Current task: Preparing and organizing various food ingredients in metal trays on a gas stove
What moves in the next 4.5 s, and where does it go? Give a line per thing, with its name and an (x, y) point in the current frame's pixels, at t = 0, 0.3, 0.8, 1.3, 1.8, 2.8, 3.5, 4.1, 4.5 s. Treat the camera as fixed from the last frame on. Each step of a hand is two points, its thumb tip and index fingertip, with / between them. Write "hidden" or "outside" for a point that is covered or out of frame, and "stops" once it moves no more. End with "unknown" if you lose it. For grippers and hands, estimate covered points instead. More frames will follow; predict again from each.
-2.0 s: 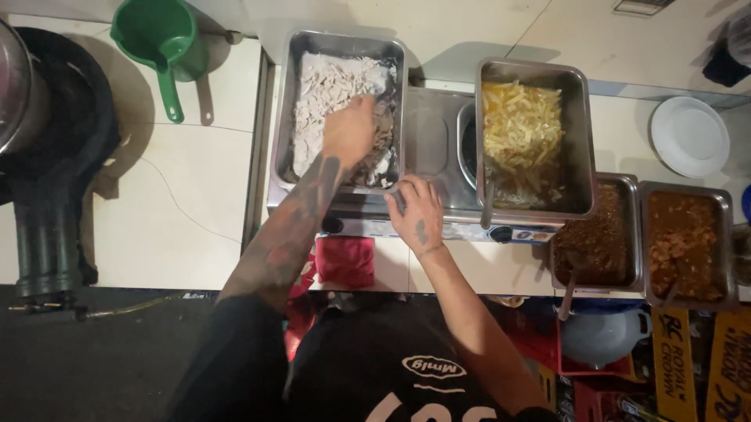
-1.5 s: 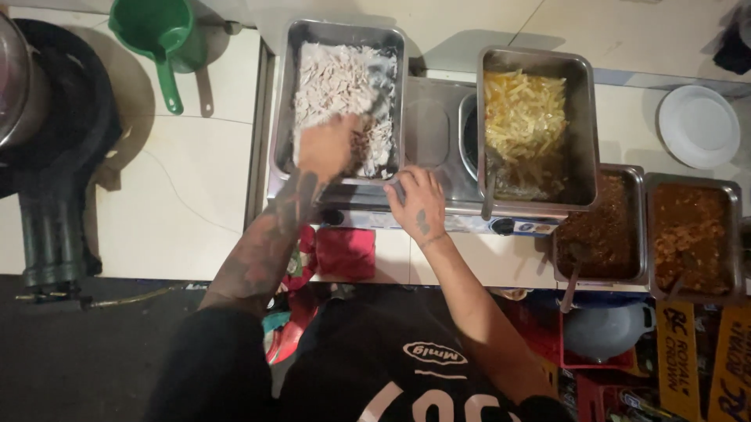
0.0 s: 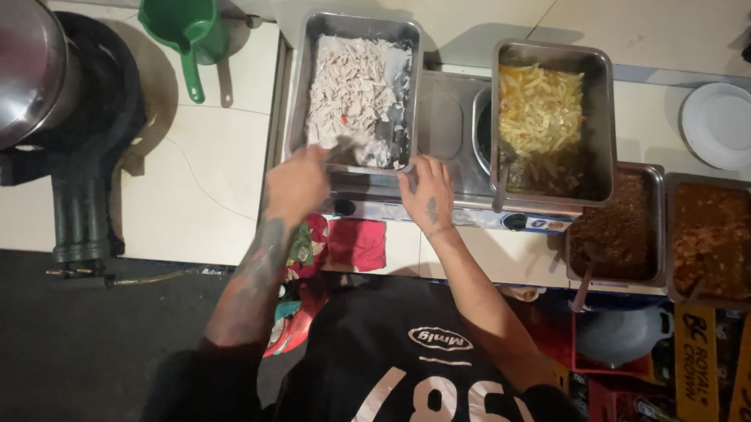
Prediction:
metal serving spoon: (333, 152) (351, 116) (361, 85) (349, 75) (341, 71) (390, 102) (321, 78) (371, 78) (331, 100)
left hand: (321, 173)/(319, 163) (342, 128)/(333, 121) (356, 124)/(350, 97) (334, 99)/(339, 89) (330, 101)/(331, 80) (379, 113)/(379, 112) (316, 108)/(310, 102) (356, 106)/(359, 99) (318, 127)/(318, 110)

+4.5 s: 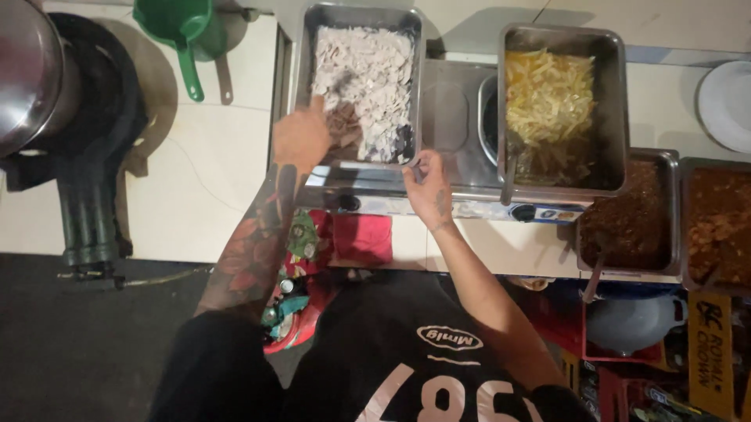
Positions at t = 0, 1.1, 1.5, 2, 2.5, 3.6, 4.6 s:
metal serving spoon: (330, 94) (361, 123) (371, 83) (340, 81) (349, 110) (312, 137) (310, 151)
left hand: (317, 123)/(317, 104) (342, 152)/(345, 138) (361, 126)/(358, 101) (331, 116)/(328, 97) (330, 134)/(334, 114) (306, 168)/(297, 158) (451, 206)/(455, 183)
right hand: (406, 171)/(421, 158) (405, 170)/(419, 156) (405, 171)/(420, 157) (406, 169)/(420, 156) (405, 169)/(420, 156) (407, 163)/(419, 154) (427, 220)/(430, 214)

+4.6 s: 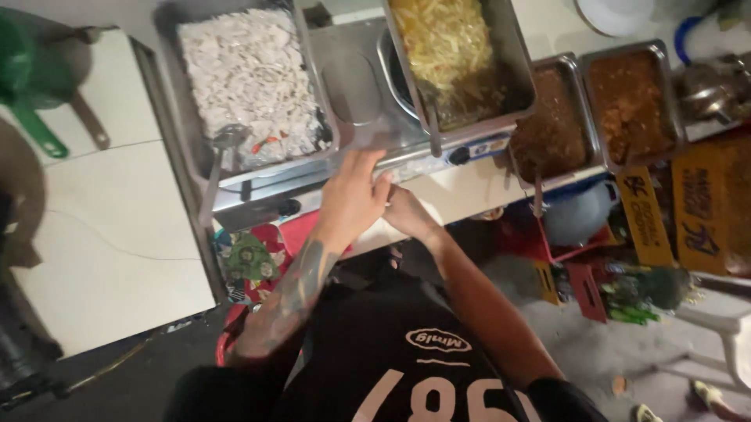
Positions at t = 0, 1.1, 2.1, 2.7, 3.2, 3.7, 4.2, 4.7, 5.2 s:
metal serving spoon: (433, 120) (452, 63) (404, 25) (445, 34) (480, 42) (474, 81) (467, 124) (412, 23) (410, 13)
left hand: (387, 177)/(383, 152) (436, 80)/(434, 64) (401, 40)/(391, 27) (444, 18)/(443, 3) (459, 66)/(464, 52) (487, 98)/(493, 89) (450, 148)/(444, 142) (410, 63)/(403, 63) (408, 46)/(400, 30)
right hand: (370, 197)/(372, 189) (507, 125)/(509, 123) (512, 126)/(514, 123) (519, 122)/(516, 117) (517, 121)/(522, 120) (518, 121)/(522, 120) (518, 122)/(524, 121) stops

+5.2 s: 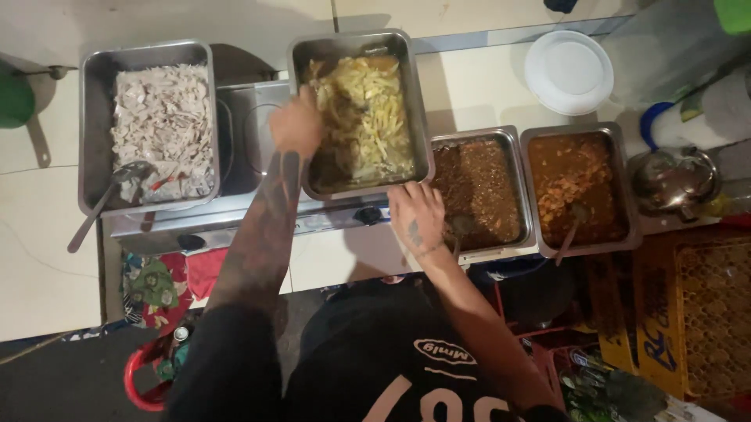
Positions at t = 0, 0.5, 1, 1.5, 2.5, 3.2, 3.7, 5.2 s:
metal serving spoon: (313, 80) (365, 139) (339, 181) (336, 176) (371, 173) (361, 98) (357, 110) hidden
left hand: (307, 109)/(304, 93) (337, 167)/(342, 164) (305, 207)/(305, 206) (301, 187)/(308, 203) (347, 189)/(354, 184) (336, 127)/(341, 108) (336, 138)/(341, 121) (370, 143)/(374, 121)

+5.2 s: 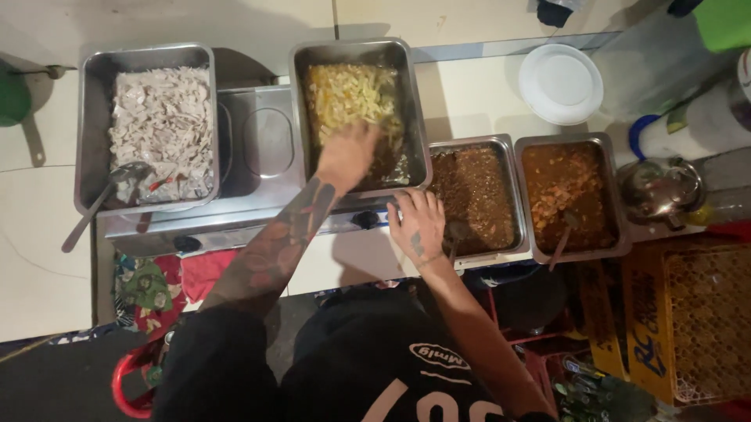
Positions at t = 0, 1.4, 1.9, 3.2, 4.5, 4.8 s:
metal serving spoon: (100, 200) (100, 200) (100, 200) (100, 200) (123, 186) (169, 166)
metal serving spoon: hidden (326, 109) (321, 110) (309, 195) stops
left hand: (368, 149)/(373, 128) (313, 142)/(313, 119) (306, 140)/(307, 126) (253, 202)/(249, 201) (87, 228)/(86, 214) (133, 193)/(144, 187)
right hand: (389, 204)/(396, 196) (389, 207)/(398, 194) (388, 208)/(397, 196) (302, 209)/(309, 209) (223, 202)/(228, 191) (215, 203)/(217, 192)

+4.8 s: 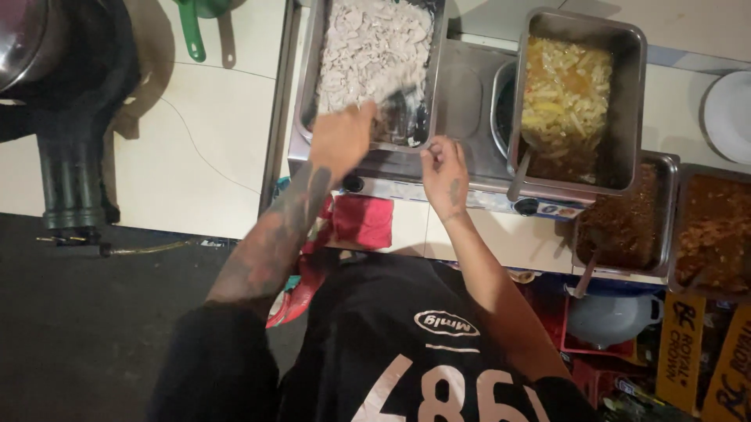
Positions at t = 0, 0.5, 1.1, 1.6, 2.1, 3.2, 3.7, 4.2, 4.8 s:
metal serving spoon: (381, 102) (317, 128) (333, 13) (364, 42) (388, 42) (392, 56) (351, 70) (389, 56) (367, 61)
left hand: (363, 124)/(368, 120) (291, 143)/(297, 130) (333, 45)/(319, 40) (343, 67)/(345, 57) (372, 74)/(375, 55) (373, 74)/(378, 65) (342, 101)/(337, 89) (377, 80)/(376, 78) (354, 94)/(351, 76)

